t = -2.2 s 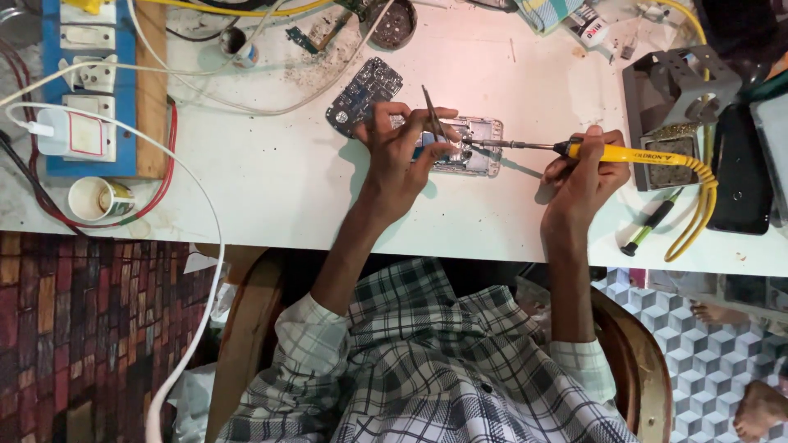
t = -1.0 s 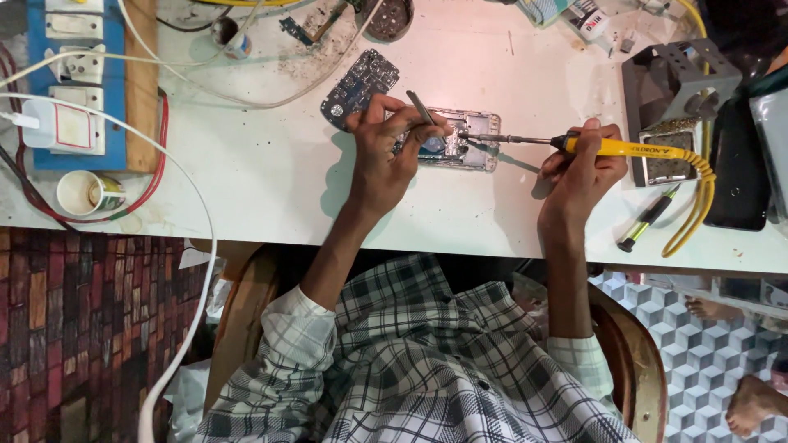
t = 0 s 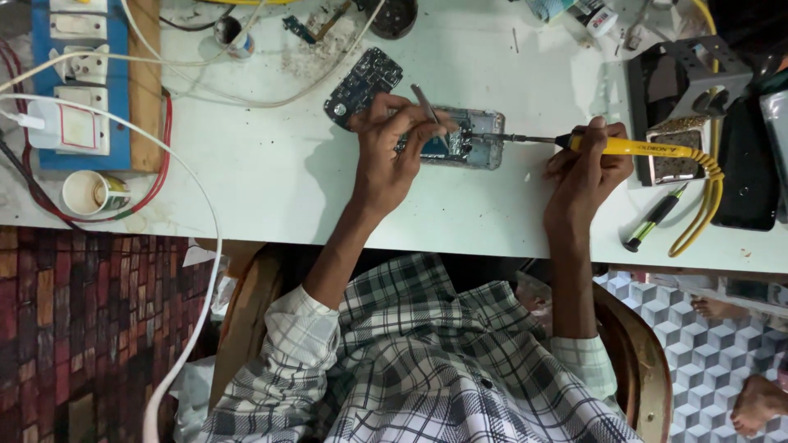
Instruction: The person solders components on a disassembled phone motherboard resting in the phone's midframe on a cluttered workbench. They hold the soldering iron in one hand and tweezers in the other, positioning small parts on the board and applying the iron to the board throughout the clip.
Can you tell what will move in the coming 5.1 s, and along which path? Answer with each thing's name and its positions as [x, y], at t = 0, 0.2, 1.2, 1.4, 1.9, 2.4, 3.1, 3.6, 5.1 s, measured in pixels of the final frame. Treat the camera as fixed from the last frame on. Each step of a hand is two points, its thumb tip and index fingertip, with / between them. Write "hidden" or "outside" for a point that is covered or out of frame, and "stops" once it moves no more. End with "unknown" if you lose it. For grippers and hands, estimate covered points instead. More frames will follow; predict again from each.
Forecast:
yellow soldering iron: [581, 144] [580, 143] [580, 143] [580, 143] [579, 143] [590, 147] [588, 146] [586, 146] [594, 153]
metal tweezers: [428, 110] [429, 111] [428, 109] [430, 112] [429, 111] [425, 130] [432, 116] [429, 117] [441, 130]
left hand: [443, 124]/[450, 122] [442, 126]/[448, 126] [441, 124]/[448, 125] [442, 127]/[451, 129] [442, 131]/[450, 125] [440, 138]/[444, 137] [447, 131]/[457, 120] [438, 130]/[451, 129] [454, 145]/[457, 136]
right hand: [602, 121]/[582, 147] [602, 121]/[581, 143] [604, 122]/[586, 145] [602, 121]/[586, 144] [603, 120]/[583, 141] [620, 130]/[598, 144] [615, 131]/[611, 140] [610, 126]/[597, 145] [624, 134]/[605, 146]

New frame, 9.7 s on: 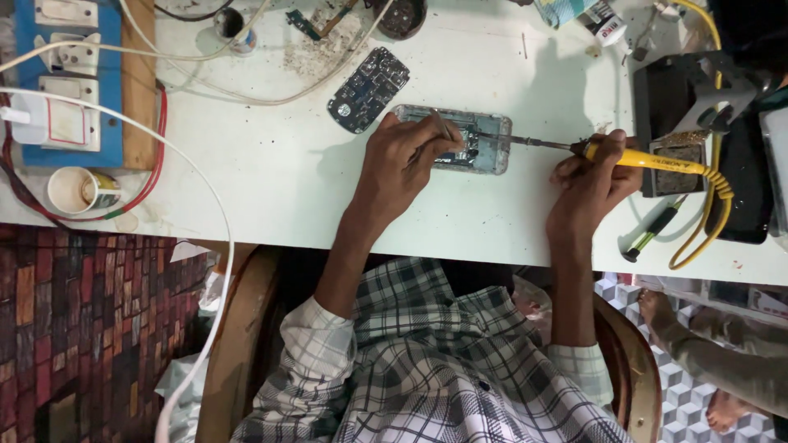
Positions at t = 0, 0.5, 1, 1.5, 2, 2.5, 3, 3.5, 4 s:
metal tweezers: [445, 127] [446, 119] [442, 116] [431, 112] [433, 123] [440, 125] stops
left hand: [448, 138]/[456, 146] [455, 134]/[457, 138] [457, 141]/[462, 132] [451, 128]/[457, 121] [449, 138]/[455, 128] [452, 137]/[456, 133] stops
right hand: [623, 140]/[602, 148] [620, 138]/[607, 148] [625, 143]/[611, 149] [625, 140]/[622, 147] [626, 140]/[604, 158] [613, 135]/[593, 147] [611, 133]/[594, 150] [607, 136]/[592, 153] [620, 136]/[604, 151]

